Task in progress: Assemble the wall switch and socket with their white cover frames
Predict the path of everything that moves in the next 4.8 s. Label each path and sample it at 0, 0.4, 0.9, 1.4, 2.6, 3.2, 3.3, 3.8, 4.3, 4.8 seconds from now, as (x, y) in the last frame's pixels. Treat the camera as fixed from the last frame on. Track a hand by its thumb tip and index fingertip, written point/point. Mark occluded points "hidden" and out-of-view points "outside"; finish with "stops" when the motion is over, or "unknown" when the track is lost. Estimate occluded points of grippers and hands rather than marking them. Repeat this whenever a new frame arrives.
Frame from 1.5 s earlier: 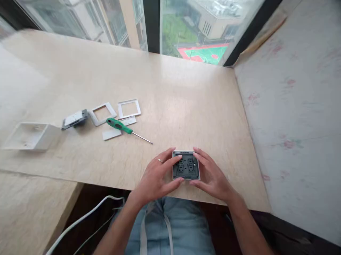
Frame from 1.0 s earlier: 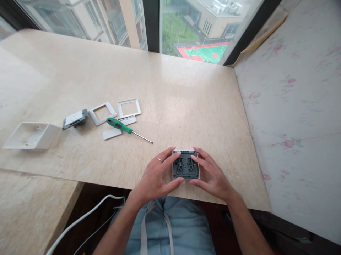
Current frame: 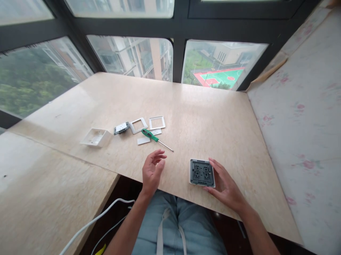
small metal screw: hidden hidden hidden hidden (173, 167) (192, 164) (193, 164) (194, 166) (195, 168) hidden
left hand: (163, 159)/(160, 150) (122, 145)/(122, 141) (119, 136)/(121, 137) (119, 136)/(121, 137) (173, 166)/(172, 167) (191, 166)/(193, 165) (191, 166)/(194, 166) (191, 168)/(196, 167) (192, 169)/(197, 167) (193, 170)/(199, 169)

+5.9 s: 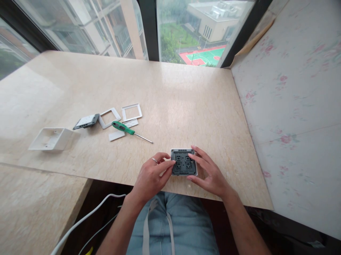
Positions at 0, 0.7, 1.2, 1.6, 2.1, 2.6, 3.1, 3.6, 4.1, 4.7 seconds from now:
green-handled screwdriver: (129, 131) (129, 131) (129, 131) (129, 131) (129, 131) (129, 130) (166, 114) (221, 158) (222, 159) (220, 157)
dark switch module in white box: (184, 162) (184, 162) (184, 162) (184, 163) (182, 164) (173, 170) (183, 163) stops
left hand: (171, 165)/(176, 164) (180, 177)/(178, 149) (179, 176)/(178, 151) (179, 176)/(178, 152) (181, 177)/(179, 153) (181, 176)/(180, 161) (180, 176)/(178, 151) (179, 173)/(177, 149) stops
right hand: (188, 175)/(188, 154) (188, 176)/(188, 155) (188, 176)/(188, 155) (196, 168)/(197, 148) (138, 129)/(138, 120) (125, 132)/(127, 132) (155, 113)/(170, 87) (217, 164)/(230, 144) (220, 166)/(231, 150) (216, 163)/(227, 149)

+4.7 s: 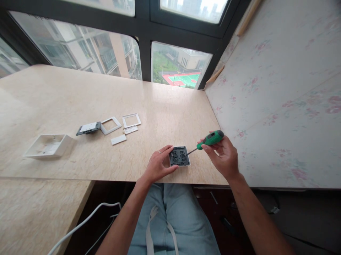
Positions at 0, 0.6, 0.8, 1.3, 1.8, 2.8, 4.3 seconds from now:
green-handled screwdriver: (204, 144) (204, 143) (202, 145) (204, 146) (203, 149) (187, 151) (187, 151)
right hand: (202, 147)/(207, 137) (203, 146)/(208, 135) (201, 148)/(206, 136) (202, 151)/(209, 138) (198, 143)/(199, 140) (188, 155)/(188, 159) (187, 154)/(190, 156)

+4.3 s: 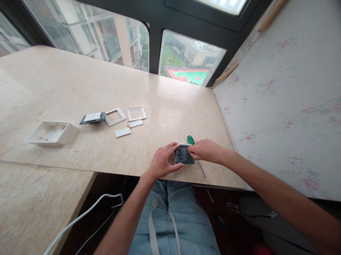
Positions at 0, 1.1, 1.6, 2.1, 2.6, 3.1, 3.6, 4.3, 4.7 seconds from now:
green-handled screwdriver: (194, 149) (194, 149) (194, 149) (194, 149) (194, 149) (195, 151) (204, 145) (221, 140) (218, 139)
right hand: (192, 153)/(194, 155) (192, 154)/(196, 155) (192, 152)/(194, 153) (192, 152)/(192, 150) (192, 147)/(195, 148) (192, 146)/(192, 141) (202, 141)/(201, 139) (216, 147)/(221, 136) (214, 146)/(218, 136)

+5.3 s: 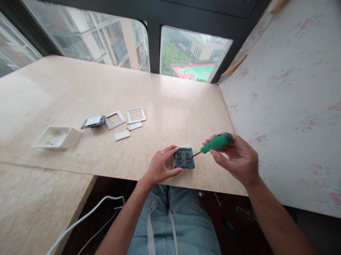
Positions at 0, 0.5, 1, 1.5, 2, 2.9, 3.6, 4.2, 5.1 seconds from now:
green-handled screwdriver: (210, 147) (206, 145) (211, 144) (210, 150) (210, 148) (209, 147) (210, 136) (209, 132) (208, 138)
right hand: (209, 152)/(214, 139) (203, 150)/(213, 130) (201, 148)/(217, 130) (214, 152)/(216, 132) (217, 144)/(216, 135) (221, 152)/(216, 131) (222, 151)/(218, 130) (216, 148)/(215, 135) (206, 154)/(219, 139)

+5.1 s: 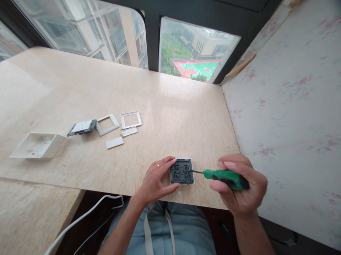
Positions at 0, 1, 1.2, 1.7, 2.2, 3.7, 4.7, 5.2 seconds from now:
right hand: (209, 183)/(226, 167) (209, 179)/(230, 167) (229, 182)/(226, 165) (206, 184)/(217, 166) (217, 180)/(220, 160) (214, 176)/(212, 160) (219, 174)/(215, 164) (205, 174)/(222, 172)

